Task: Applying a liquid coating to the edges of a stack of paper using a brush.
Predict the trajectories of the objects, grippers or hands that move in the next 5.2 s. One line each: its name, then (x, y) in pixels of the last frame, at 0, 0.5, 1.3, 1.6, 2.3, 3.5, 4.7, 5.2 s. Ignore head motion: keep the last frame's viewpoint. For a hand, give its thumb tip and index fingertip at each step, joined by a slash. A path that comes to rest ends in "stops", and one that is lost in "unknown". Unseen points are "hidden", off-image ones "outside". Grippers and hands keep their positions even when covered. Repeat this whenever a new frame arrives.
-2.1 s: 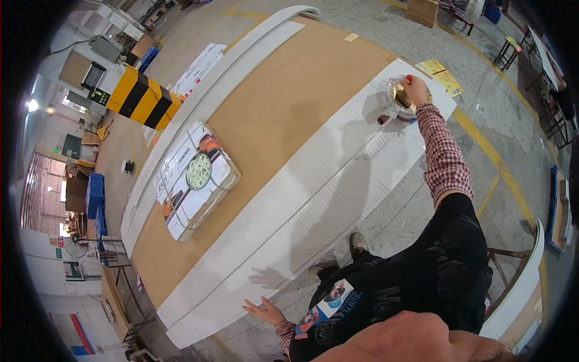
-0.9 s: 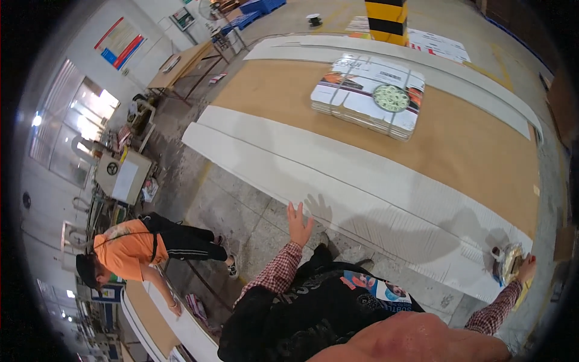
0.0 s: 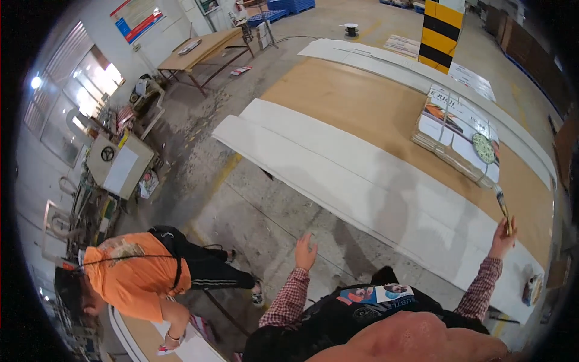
paintbrush with yellow and red handle: (504, 209) (437, 167) (346, 259) (321, 256) (311, 242) (326, 231) (315, 231) (320, 227)
left hand: (317, 243)/(310, 232) (320, 197)/(320, 181) (314, 220)/(335, 205) (313, 215)/(337, 197) (316, 203)/(338, 184) (315, 194)/(335, 187) (313, 202)/(332, 185) (302, 184)/(321, 174)
right hand: (516, 228)/(512, 220) (454, 178)/(448, 174) (341, 282)/(342, 269) (308, 279)/(313, 271) (309, 257)/(310, 252) (328, 240)/(326, 236) (316, 241)/(313, 238) (318, 235)/(318, 234)

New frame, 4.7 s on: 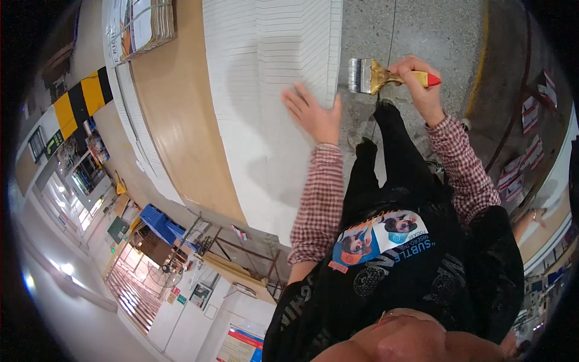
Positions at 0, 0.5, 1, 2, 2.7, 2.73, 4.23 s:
paintbrush with yellow and red handle: (385, 77) (375, 72) (370, 82) (364, 100) (356, 142) (356, 145) (347, 171)
left hand: (338, 99)/(301, 84) (321, 125)/(294, 106) (321, 126)/(296, 106) (318, 149)/(291, 129) (321, 146)/(295, 126) (322, 145)/(295, 126) (318, 157)/(291, 140)
right hand: (400, 70)/(397, 76) (389, 69)/(387, 70) (382, 81)/(380, 82) (374, 102)/(374, 101) (366, 137)/(365, 138) (366, 141)/(366, 142) (358, 169)/(357, 169)

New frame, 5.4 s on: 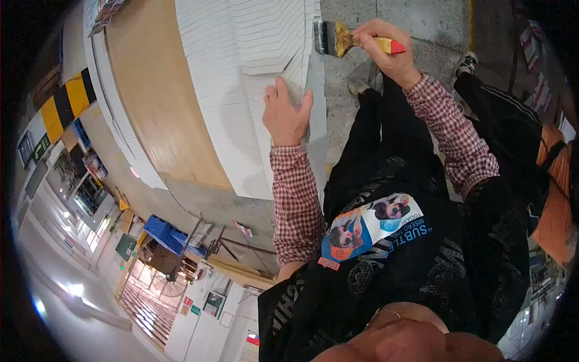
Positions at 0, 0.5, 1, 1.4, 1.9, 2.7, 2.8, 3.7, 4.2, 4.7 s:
paintbrush with yellow and red handle: (350, 40) (365, 75) (353, 67) (355, 86) (362, 119) (353, 121) (353, 125) (368, 149) (359, 142) (360, 156)
left hand: (309, 94)/(276, 80) (323, 106)/(277, 100) (309, 132)/(278, 114) (310, 131)/(279, 112) (323, 123)/(283, 112) (311, 158)/(290, 137) (311, 158)/(289, 137) (325, 158)/(291, 154) (319, 176)/(294, 157) (323, 168)/(297, 151)
right hand: (363, 39)/(362, 40) (382, 70)/(379, 73) (365, 69)/(363, 68) (368, 86)/(366, 84) (378, 117)/(375, 119) (364, 116)/(364, 115) (364, 120)/(363, 118) (380, 148)/(378, 148) (369, 144)/(367, 142) (369, 155)/(369, 153)

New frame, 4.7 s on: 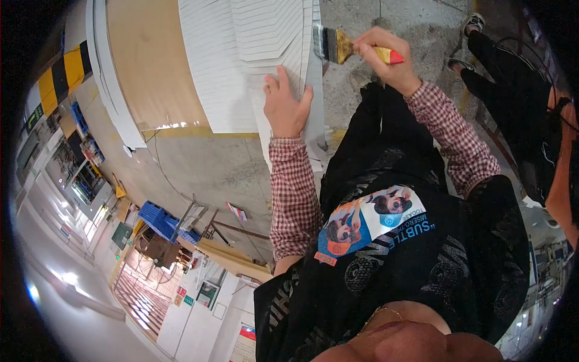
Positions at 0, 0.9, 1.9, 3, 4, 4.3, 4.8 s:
paintbrush with yellow and red handle: (351, 48) (362, 63) (381, 86) (374, 96) (393, 113) (381, 112) (381, 125)
left hand: (310, 89)/(278, 68) (313, 122)/(287, 103) (331, 104)/(291, 93) (329, 116)/(302, 92) (337, 124)/(318, 97) stops
right hand: (364, 45)/(363, 45) (374, 64)/(373, 63) (397, 84)/(393, 84) (386, 96)/(384, 95) (407, 113)/(400, 110) (395, 113)/(390, 111) (392, 120)/(391, 119)

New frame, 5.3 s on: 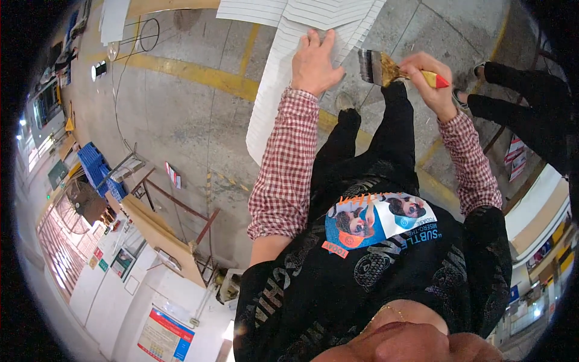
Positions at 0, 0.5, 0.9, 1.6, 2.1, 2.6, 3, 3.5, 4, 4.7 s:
paintbrush with yellow and red handle: (396, 71) (403, 75) (473, 44) hidden hidden hidden hidden hidden hidden hidden
left hand: (339, 67)/(330, 29) (337, 70)/(329, 34) (330, 82)/(314, 44) outside unknown
right hand: (407, 67)/(406, 69) (420, 69)/(417, 74) (500, 56)/(487, 47) unknown

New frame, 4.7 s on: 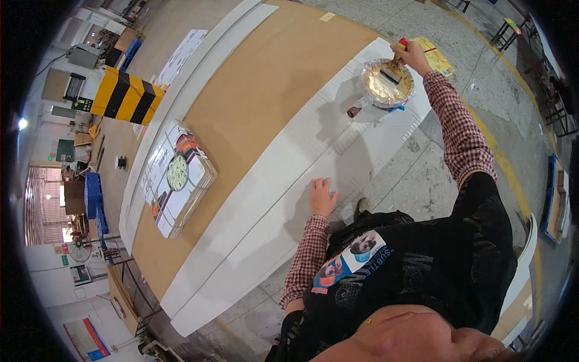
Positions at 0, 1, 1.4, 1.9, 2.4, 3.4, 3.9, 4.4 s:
paintbrush with yellow and red handle: (394, 65) (404, 89) (425, 182) (372, 219) (364, 219) (375, 202) (380, 197) (380, 200)
left hand: (336, 192)/(329, 179) (340, 206)/(334, 187) (348, 205)/(342, 184) (334, 201)/(335, 187) stops
right hand: (390, 47)/(397, 53) (410, 64)/(412, 68) (458, 186)/(443, 181) (384, 220)/(379, 222) (377, 216)/(373, 220) (383, 204)/(379, 208) (390, 195)/(386, 200) (393, 194)/(388, 198)

